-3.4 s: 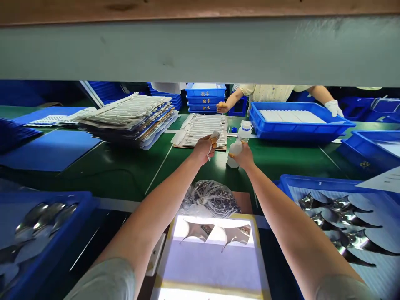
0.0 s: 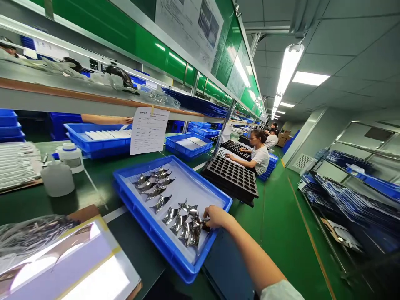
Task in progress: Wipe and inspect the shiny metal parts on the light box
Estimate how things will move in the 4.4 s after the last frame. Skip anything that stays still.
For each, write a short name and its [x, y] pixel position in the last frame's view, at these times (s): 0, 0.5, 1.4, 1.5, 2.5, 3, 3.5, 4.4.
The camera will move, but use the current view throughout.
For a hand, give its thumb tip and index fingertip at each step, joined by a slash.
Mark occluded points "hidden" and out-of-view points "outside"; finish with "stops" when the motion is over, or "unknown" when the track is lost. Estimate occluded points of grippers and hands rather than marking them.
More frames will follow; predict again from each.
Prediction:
shiny curved metal part: [204, 223] [182, 247] outside outside [88, 296] stops
shiny curved metal part: hidden hidden [187, 215] [187, 215] [187, 215] [195, 210] [167, 240] outside

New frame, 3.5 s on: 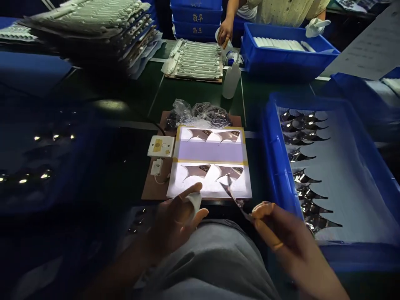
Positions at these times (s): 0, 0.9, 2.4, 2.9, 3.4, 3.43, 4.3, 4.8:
white wiping cloth: [193, 203] [180, 184] [188, 183] [192, 165] [184, 167] [182, 167] [188, 165] [167, 159]
shiny curved metal part: [197, 171] [197, 171] [197, 171] [197, 171] [197, 171] [197, 171] [199, 167] [181, 154]
shiny curved metal part: [231, 172] [231, 172] [231, 172] [231, 172] [231, 172] [231, 172] [229, 171] [197, 170]
shiny curved metal part: [286, 189] [199, 185] [199, 183] [195, 185] [197, 187] stops
left hand: [203, 206]/[201, 189] [173, 196]/[182, 177] [178, 194]/[191, 177] [185, 176]/[195, 162] [178, 178]/[186, 162] [177, 178]/[185, 162] [183, 175]/[191, 162] [170, 164]/[172, 154]

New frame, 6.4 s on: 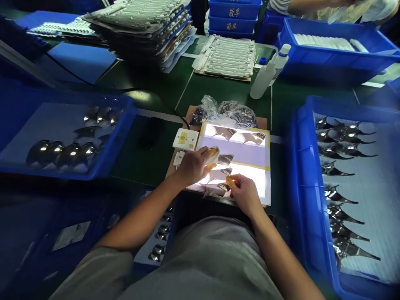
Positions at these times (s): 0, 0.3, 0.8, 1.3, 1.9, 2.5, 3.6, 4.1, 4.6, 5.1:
white wiping cloth: [212, 157] [208, 186] [201, 182] [247, 168] [204, 176] [212, 171] [216, 183] [211, 180] [217, 184] [216, 176]
shiny curved metal part: [218, 174] [218, 174] [218, 174] [218, 174] [218, 174] [218, 174] [239, 174] [240, 173] [240, 175] [237, 176]
shiny curved metal part: [216, 189] [220, 189] [219, 180] [258, 176] [249, 190] [225, 195] [229, 187] [229, 187] [229, 187] [234, 193]
left hand: [211, 165]/[216, 153] [212, 195]/[213, 181] [207, 191]/[209, 177] [244, 179]/[252, 165] [202, 183]/[209, 170] [213, 179]/[218, 167] [213, 190]/[221, 178] [211, 188]/[217, 175] [215, 191]/[221, 180] [218, 184]/[221, 172]
right hand: [226, 179]/[225, 182] [233, 174]/[234, 176] [228, 174]/[232, 170] [267, 184]/[272, 176] [259, 190]/[260, 183] [232, 191]/[236, 180] [249, 175]/[250, 169] [252, 178]/[254, 172] [248, 174]/[250, 169] [246, 191]/[244, 183]

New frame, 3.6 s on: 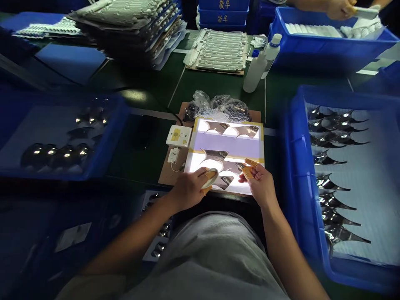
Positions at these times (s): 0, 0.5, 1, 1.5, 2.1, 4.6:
white wiping cloth: [210, 178] [205, 175] [211, 179] [209, 170] [209, 163] [181, 164]
left hand: [207, 185]/[214, 173] [205, 183]/[210, 170] [209, 186]/[215, 175] [212, 179]/[214, 166] [212, 170]/[213, 159] [181, 170]/[187, 156]
right hand: [241, 168]/[244, 162] [245, 171]/[248, 165] [240, 167]/[244, 163] [239, 183]/[238, 176] [230, 176]/[233, 171] [396, 145]/[393, 147]

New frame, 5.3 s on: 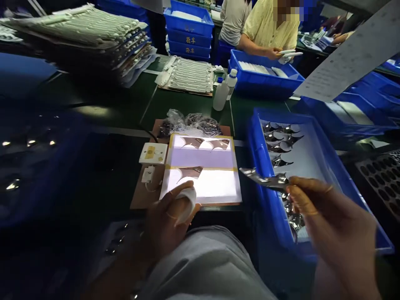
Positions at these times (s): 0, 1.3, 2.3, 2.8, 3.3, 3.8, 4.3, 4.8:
white wiping cloth: [186, 203] [179, 180] [176, 181] [176, 174] [164, 181] [159, 185] [201, 184] [202, 186]
shiny curved metal part: [267, 179] [196, 192] [216, 191] [203, 190] [199, 191] [199, 191] hidden hidden
left hand: [195, 202]/[192, 197] [182, 186]/[184, 175] [179, 188]/[181, 176] [181, 181]/[181, 167] [167, 187]/[169, 173] [162, 190]/[165, 175] [188, 193]/[206, 188] [189, 194]/[196, 192]
right hand: [291, 191]/[294, 177] [207, 179]/[210, 179] [220, 187]/[222, 179] [209, 188]/[213, 182] [201, 178]/[203, 168] [202, 172]/[201, 163] [212, 170]/[206, 177] [207, 174]/[198, 177]

